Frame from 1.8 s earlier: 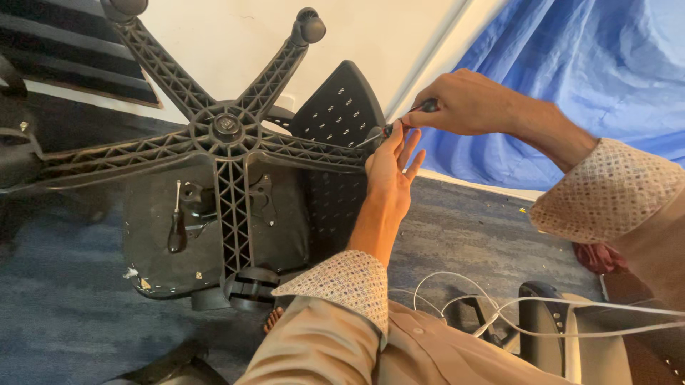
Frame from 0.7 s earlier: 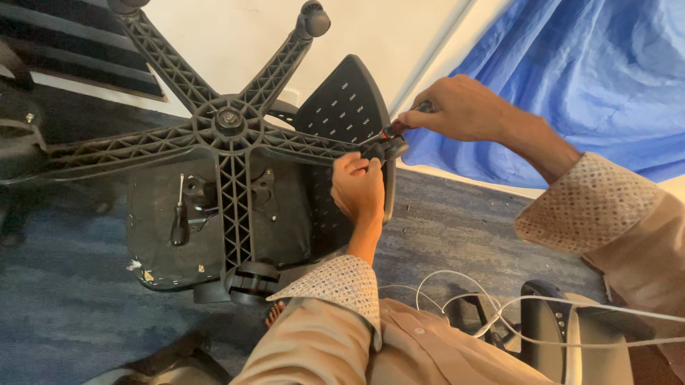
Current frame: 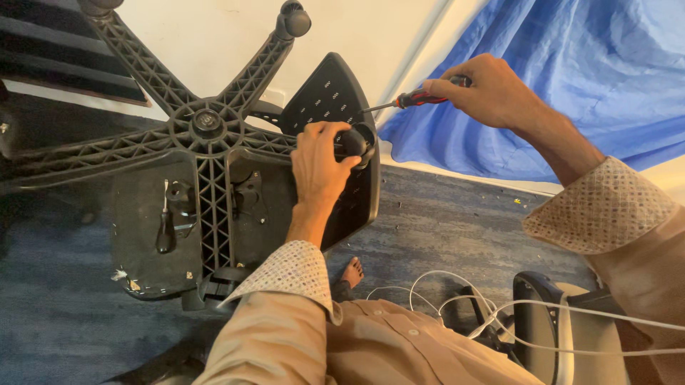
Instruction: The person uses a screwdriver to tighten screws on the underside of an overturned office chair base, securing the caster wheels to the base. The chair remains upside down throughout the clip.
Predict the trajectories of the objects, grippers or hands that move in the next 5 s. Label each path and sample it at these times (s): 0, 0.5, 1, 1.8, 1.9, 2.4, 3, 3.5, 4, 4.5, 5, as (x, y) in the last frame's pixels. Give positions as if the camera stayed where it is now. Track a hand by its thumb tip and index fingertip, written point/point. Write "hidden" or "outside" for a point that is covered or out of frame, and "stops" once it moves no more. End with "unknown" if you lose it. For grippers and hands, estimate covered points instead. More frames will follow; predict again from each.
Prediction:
red and black screwdriver: (415, 98) (416, 98) (417, 101) (423, 102) (422, 107) (461, 148) (438, 181) (443, 190) (437, 203) (431, 192) (429, 197)
black caster wheel: (356, 144) (362, 141) (364, 143) (379, 150) (381, 154) (378, 156) (376, 166) (369, 181) (373, 186) (371, 179) (373, 177)
left hand: (358, 158)/(347, 132) (390, 154)/(367, 164) (400, 159)/(374, 169) (373, 137)/(354, 132) (378, 141)/(367, 140) (367, 144)/(380, 143) (369, 160)/(380, 149) (381, 204)/(371, 158) (381, 208)/(377, 166) (380, 200)/(372, 158) (379, 202)/(375, 165)
right hand: (429, 87)/(436, 91) (431, 86)/(439, 91) (429, 89)/(438, 91) (436, 90)/(446, 93) (438, 96)/(448, 110) (486, 145)/(480, 153) (460, 185)/(457, 183) (458, 212)/(444, 179) (449, 208)/(441, 203) (434, 208)/(429, 187) (426, 192)/(422, 202)

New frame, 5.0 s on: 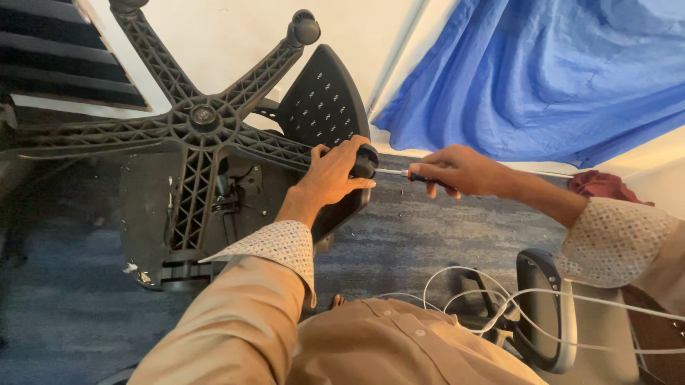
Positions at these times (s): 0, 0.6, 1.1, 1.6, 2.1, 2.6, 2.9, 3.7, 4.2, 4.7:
red and black screwdriver: (420, 175) (418, 177) (414, 171) (408, 173) (408, 171) (403, 168) (407, 174) (401, 181) stops
black caster wheel: (364, 161) (358, 163) (353, 157) (355, 160) (355, 156) (352, 157) stops
black five-legged chair base: (203, 118) (196, 125) (188, 120) (192, 120) (200, 104) (201, 104) (201, 113) (197, 111) (207, 108) (207, 103)
left hand: (372, 185)/(365, 149) (364, 185)/(358, 146) (364, 176)/(349, 139) (364, 180)/(351, 141) (360, 176)/(352, 136) (359, 179)/(350, 139) (359, 182)/(351, 140) (368, 182)/(346, 136) (370, 183)/(350, 128) (367, 183)/(351, 141)
right hand: (415, 171)/(413, 182) (409, 176)/(405, 194) (417, 185)/(403, 161) (417, 178)/(409, 164) (408, 166)/(406, 189) (417, 176)/(410, 172) (417, 178)/(410, 169) (413, 210)/(402, 171) (411, 180)/(405, 187) (406, 181)/(399, 188)

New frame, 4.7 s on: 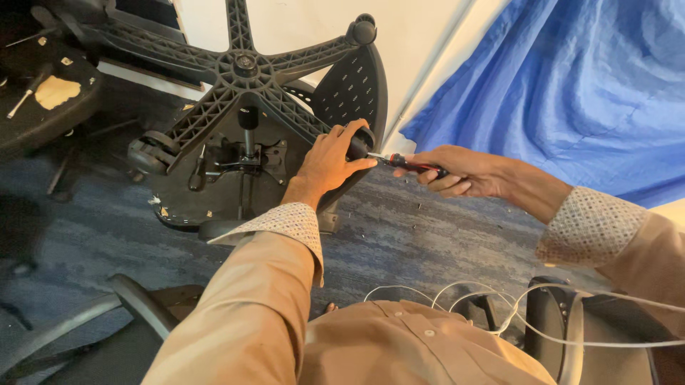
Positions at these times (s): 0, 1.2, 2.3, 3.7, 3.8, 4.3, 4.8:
left hand: (373, 165)/(364, 124) (357, 162)/(359, 144) (366, 144)/(340, 126) (356, 160)/(354, 146) (357, 161)/(356, 146) stops
right hand: (407, 162)/(402, 173) (410, 175)/(405, 151) (408, 175)/(405, 141) (410, 184)/(398, 149) (413, 177)/(399, 152) (407, 171)/(399, 144) (404, 155)/(390, 174)

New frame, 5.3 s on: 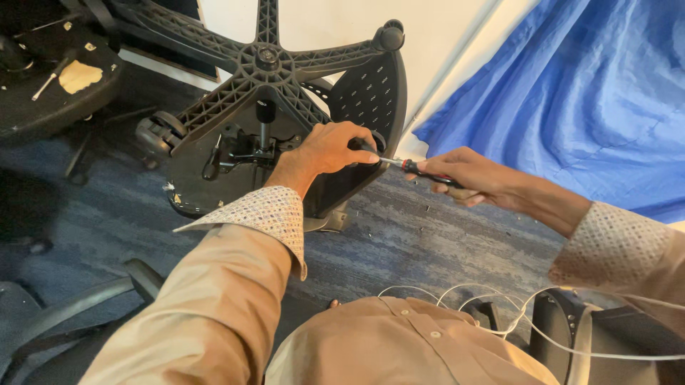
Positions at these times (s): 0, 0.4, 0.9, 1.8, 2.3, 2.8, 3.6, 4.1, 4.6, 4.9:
red and black screwdriver: (418, 169) (417, 168) (415, 174) (409, 174) (405, 175) (413, 179) (409, 175) (411, 173) (412, 192) (410, 190)
black caster wheel: (365, 144) (365, 147) (365, 149) (360, 150) (358, 149) (361, 151) (359, 153) (361, 148) (369, 161) (370, 165)
left hand: (374, 161)/(370, 152) (374, 160)/(371, 151) (374, 163)/(369, 154) (369, 165)/(362, 156) (368, 165)/(361, 156) (369, 168)/(369, 155) (370, 168)/(362, 157) (372, 164)/(364, 145) (372, 179)/(375, 139) (373, 182)/(373, 143)
right hand: (419, 163)/(409, 178) (429, 191)/(424, 159) (426, 171)/(419, 173) (419, 192)/(416, 169) (421, 174)/(418, 185) (414, 169)/(397, 192) (416, 204)/(409, 166) (412, 166)/(429, 194) (415, 193)/(400, 200) (408, 214)/(406, 177)

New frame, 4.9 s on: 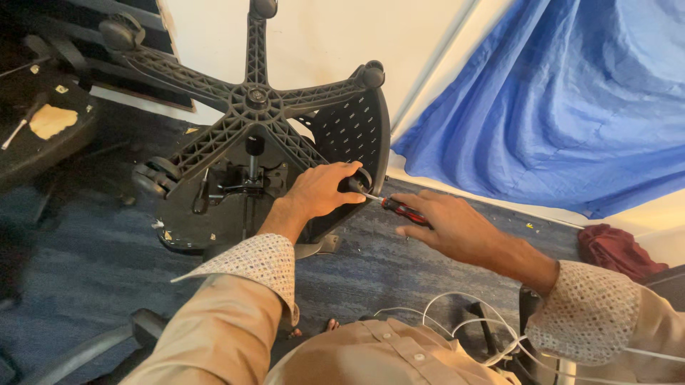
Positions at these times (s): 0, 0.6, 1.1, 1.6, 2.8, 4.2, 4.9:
red and black screwdriver: (398, 207) (391, 205) (386, 200) (380, 200) (379, 205) (387, 202) (387, 199)
black caster wheel: (356, 183) (353, 179) (354, 168) (351, 175) (353, 184) (361, 178) (346, 173)
black five-legged chair base: (257, 101) (259, 94) (256, 87) (257, 89) stops
left hand: (361, 199)/(358, 162) (356, 199)/(359, 160) (350, 163)/(353, 151) (348, 164)/(350, 165) (355, 167)/(349, 170) (366, 186)/(365, 174) (367, 186)/(376, 187)
right hand: (398, 230)/(393, 195) (400, 212)/(397, 205) (389, 196)/(376, 214) (385, 206)/(386, 212) (388, 222)/(387, 201) (389, 214)/(392, 205) (387, 211)/(403, 207)

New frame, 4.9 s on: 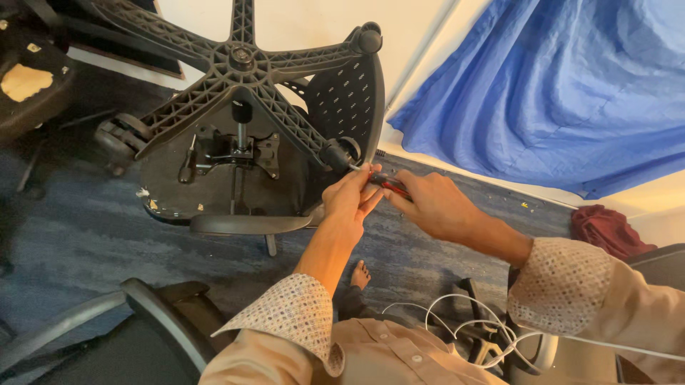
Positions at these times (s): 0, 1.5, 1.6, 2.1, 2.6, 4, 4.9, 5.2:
red and black screwdriver: (384, 182) (386, 184) (385, 186) (386, 189) (391, 184) (394, 172) stops
left hand: (364, 168)/(372, 168) (368, 169)/(380, 167) (370, 171)/(380, 174) (371, 175)/(381, 169) (382, 167)/(386, 175) (385, 161)/(386, 157) (391, 154)/(386, 169) (390, 153)/(393, 159)
right hand: (385, 195)/(402, 191) (398, 176)/(402, 202) (389, 171)/(416, 205) (389, 180)/(390, 208) (390, 196)/(408, 191) (399, 167)/(402, 192) (406, 163)/(400, 194) (397, 185)/(407, 174)

